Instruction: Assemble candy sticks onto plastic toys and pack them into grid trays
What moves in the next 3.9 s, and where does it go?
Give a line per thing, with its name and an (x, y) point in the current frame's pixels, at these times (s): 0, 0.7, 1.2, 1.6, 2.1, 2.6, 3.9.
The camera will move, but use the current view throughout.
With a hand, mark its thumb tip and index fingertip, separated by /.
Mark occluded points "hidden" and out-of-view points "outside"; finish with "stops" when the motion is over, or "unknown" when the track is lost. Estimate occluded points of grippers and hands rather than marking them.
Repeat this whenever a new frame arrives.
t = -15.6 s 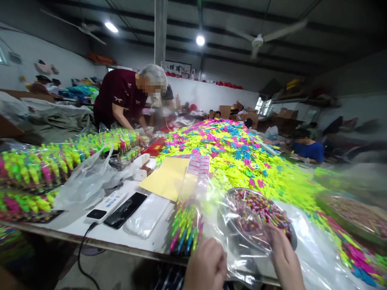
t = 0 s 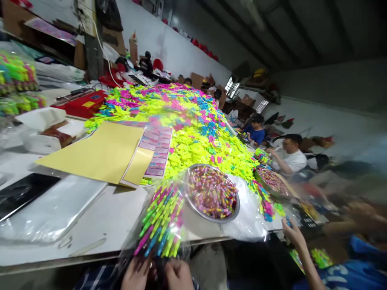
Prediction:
black grid tray of colorful candy toys: hidden (163, 244) (159, 246) (155, 210) (116, 250) (120, 249) (129, 235)
clear plastic packaging bag: hidden (163, 241) (162, 233) (157, 212) (113, 254) (113, 257) (125, 240)

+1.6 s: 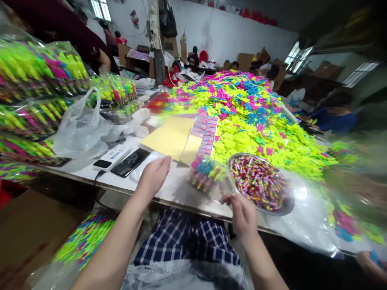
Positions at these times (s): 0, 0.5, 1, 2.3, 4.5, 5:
black grid tray of colorful candy toys: (207, 177) (182, 198) (185, 197) (188, 193) hidden (173, 192)
clear plastic packaging bag: (209, 179) (181, 199) (182, 200) (186, 196) hidden (169, 195)
left hand: (171, 158)/(168, 171) (127, 206)/(137, 217) (154, 206)/(154, 209) (178, 227)/(180, 219) unknown
right hand: (235, 198)/(224, 205) (183, 236)/(180, 248) (180, 248)/(177, 259) (184, 225)/(183, 221) (213, 201)/(213, 185) (228, 224)/(226, 214)

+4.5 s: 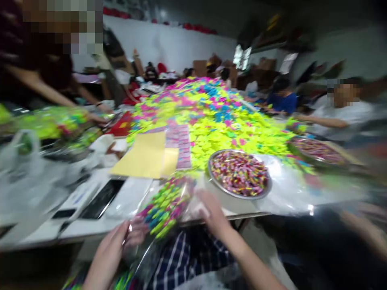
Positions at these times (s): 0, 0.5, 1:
black grid tray of colorful candy toys: hidden (152, 221) outside
clear plastic packaging bag: hidden (148, 225) outside
right hand: (199, 211)/(196, 195) (224, 226)/(220, 217) (224, 225)/(221, 216)

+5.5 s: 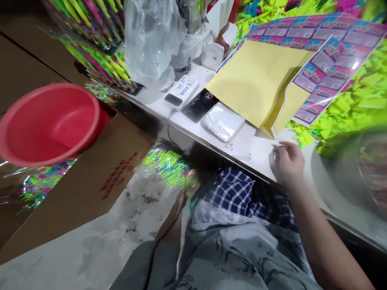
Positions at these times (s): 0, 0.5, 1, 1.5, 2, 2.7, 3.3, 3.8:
small candy stick: hidden hidden hidden outside (385, 160) (319, 177) (355, 209) (346, 205)
neon yellow plastic toy: hidden hidden hidden hidden hidden (291, 160) (311, 189) (327, 204)

